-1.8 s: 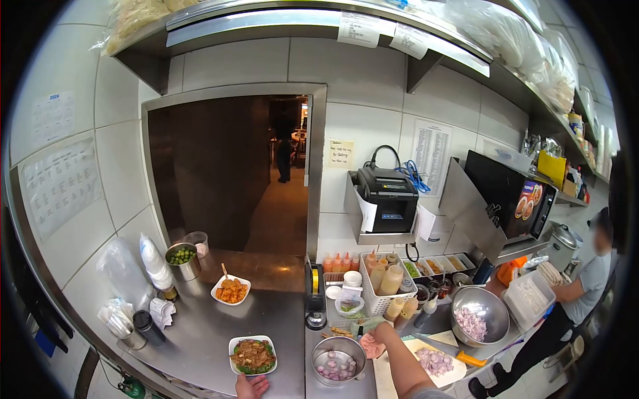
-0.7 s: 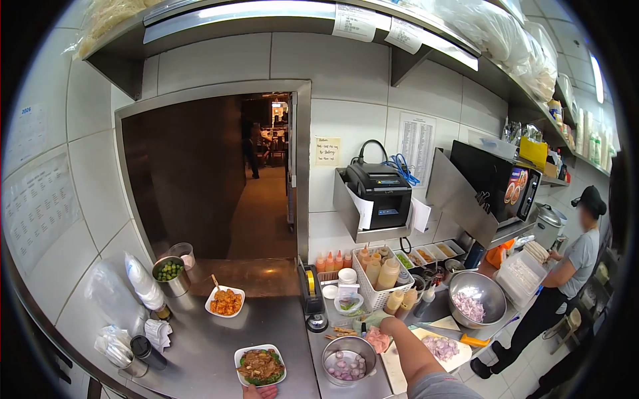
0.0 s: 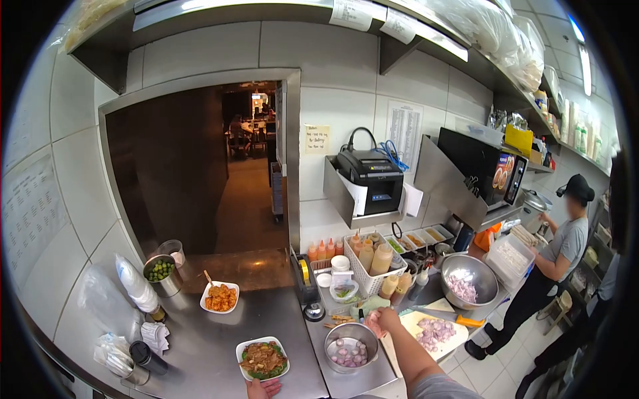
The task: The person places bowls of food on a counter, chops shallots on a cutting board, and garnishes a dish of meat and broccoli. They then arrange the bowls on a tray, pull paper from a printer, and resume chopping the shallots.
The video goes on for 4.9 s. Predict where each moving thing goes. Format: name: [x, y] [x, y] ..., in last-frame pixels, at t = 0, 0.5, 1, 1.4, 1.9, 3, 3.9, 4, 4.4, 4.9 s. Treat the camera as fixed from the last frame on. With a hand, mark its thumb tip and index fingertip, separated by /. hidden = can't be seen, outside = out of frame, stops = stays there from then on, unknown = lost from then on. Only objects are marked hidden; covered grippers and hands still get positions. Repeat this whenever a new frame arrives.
left hand: [254, 374]/[269, 373] [251, 375]/[253, 369] [236, 372]/[238, 366] [228, 370]/[230, 365] [225, 364]/[227, 358] [228, 364]/[226, 355] [226, 369]/[227, 361] [226, 369]/[227, 361] [226, 370]/[226, 361] [228, 371]/[217, 359]
right hand: [377, 316]/[377, 310] [377, 309]/[377, 299] [279, 368]/[279, 367] [278, 362]/[277, 361] [275, 376]/[275, 374] [275, 384]/[271, 373] [279, 389]/[273, 374] [280, 387]/[275, 373] [256, 336]/[255, 330] [194, 325]/[195, 322]

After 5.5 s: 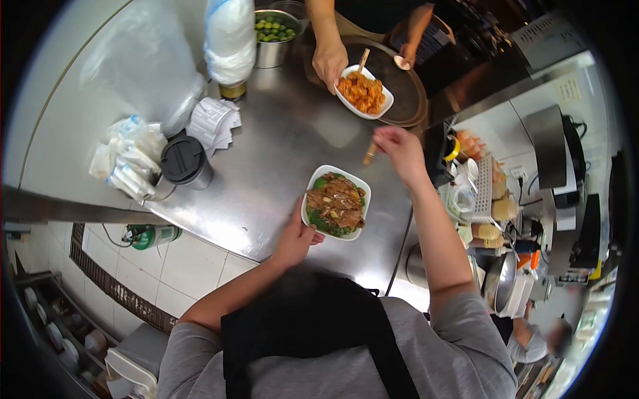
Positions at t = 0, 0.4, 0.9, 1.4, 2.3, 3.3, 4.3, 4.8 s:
kitchen knife with orange handle: [476, 289] [476, 289] [476, 289] [476, 289] [453, 317] [451, 313] stops
wooden clothespin: [370, 152] [375, 179] [473, 164] [473, 164] [473, 164] [473, 164] [473, 164] hidden
peeled shallot: [456, 274] [456, 274] [456, 274] [456, 274] [445, 296] [451, 302] stops
left hand: [312, 223]/[301, 195] [311, 221]/[305, 194] [347, 254]/[342, 226] [438, 321]/[445, 316] [451, 301]/[456, 297] [454, 305]/[459, 303] stops
right hand: [372, 136]/[372, 133] [384, 173]/[400, 160] [396, 281]/[398, 271] [444, 324]/[446, 319] [456, 340]/[455, 332] [448, 336]/[452, 331] [446, 341]/[458, 324] [446, 341]/[459, 323]

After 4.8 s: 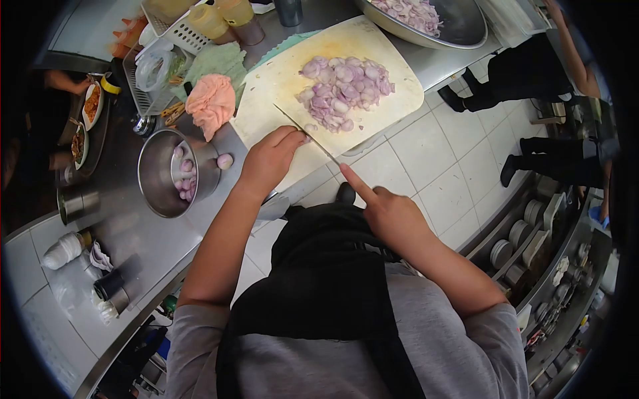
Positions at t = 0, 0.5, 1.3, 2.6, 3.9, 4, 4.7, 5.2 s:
kitchen knife with orange handle: [318, 143] [315, 142] [313, 137] [304, 139] [353, 60] [338, 57] [130, 191] [130, 191]
left hand: [298, 143]/[303, 134] [298, 144]/[303, 135] [302, 149]/[307, 142] [298, 147]/[305, 142] [252, 199]/[254, 186] [253, 213]/[252, 203] unknown
right hand: [370, 203]/[345, 161] [367, 203]/[344, 161] [361, 198]/[339, 154] [365, 200]/[336, 158] [377, 74]/[356, 41] [363, 67]/[343, 34] unknown

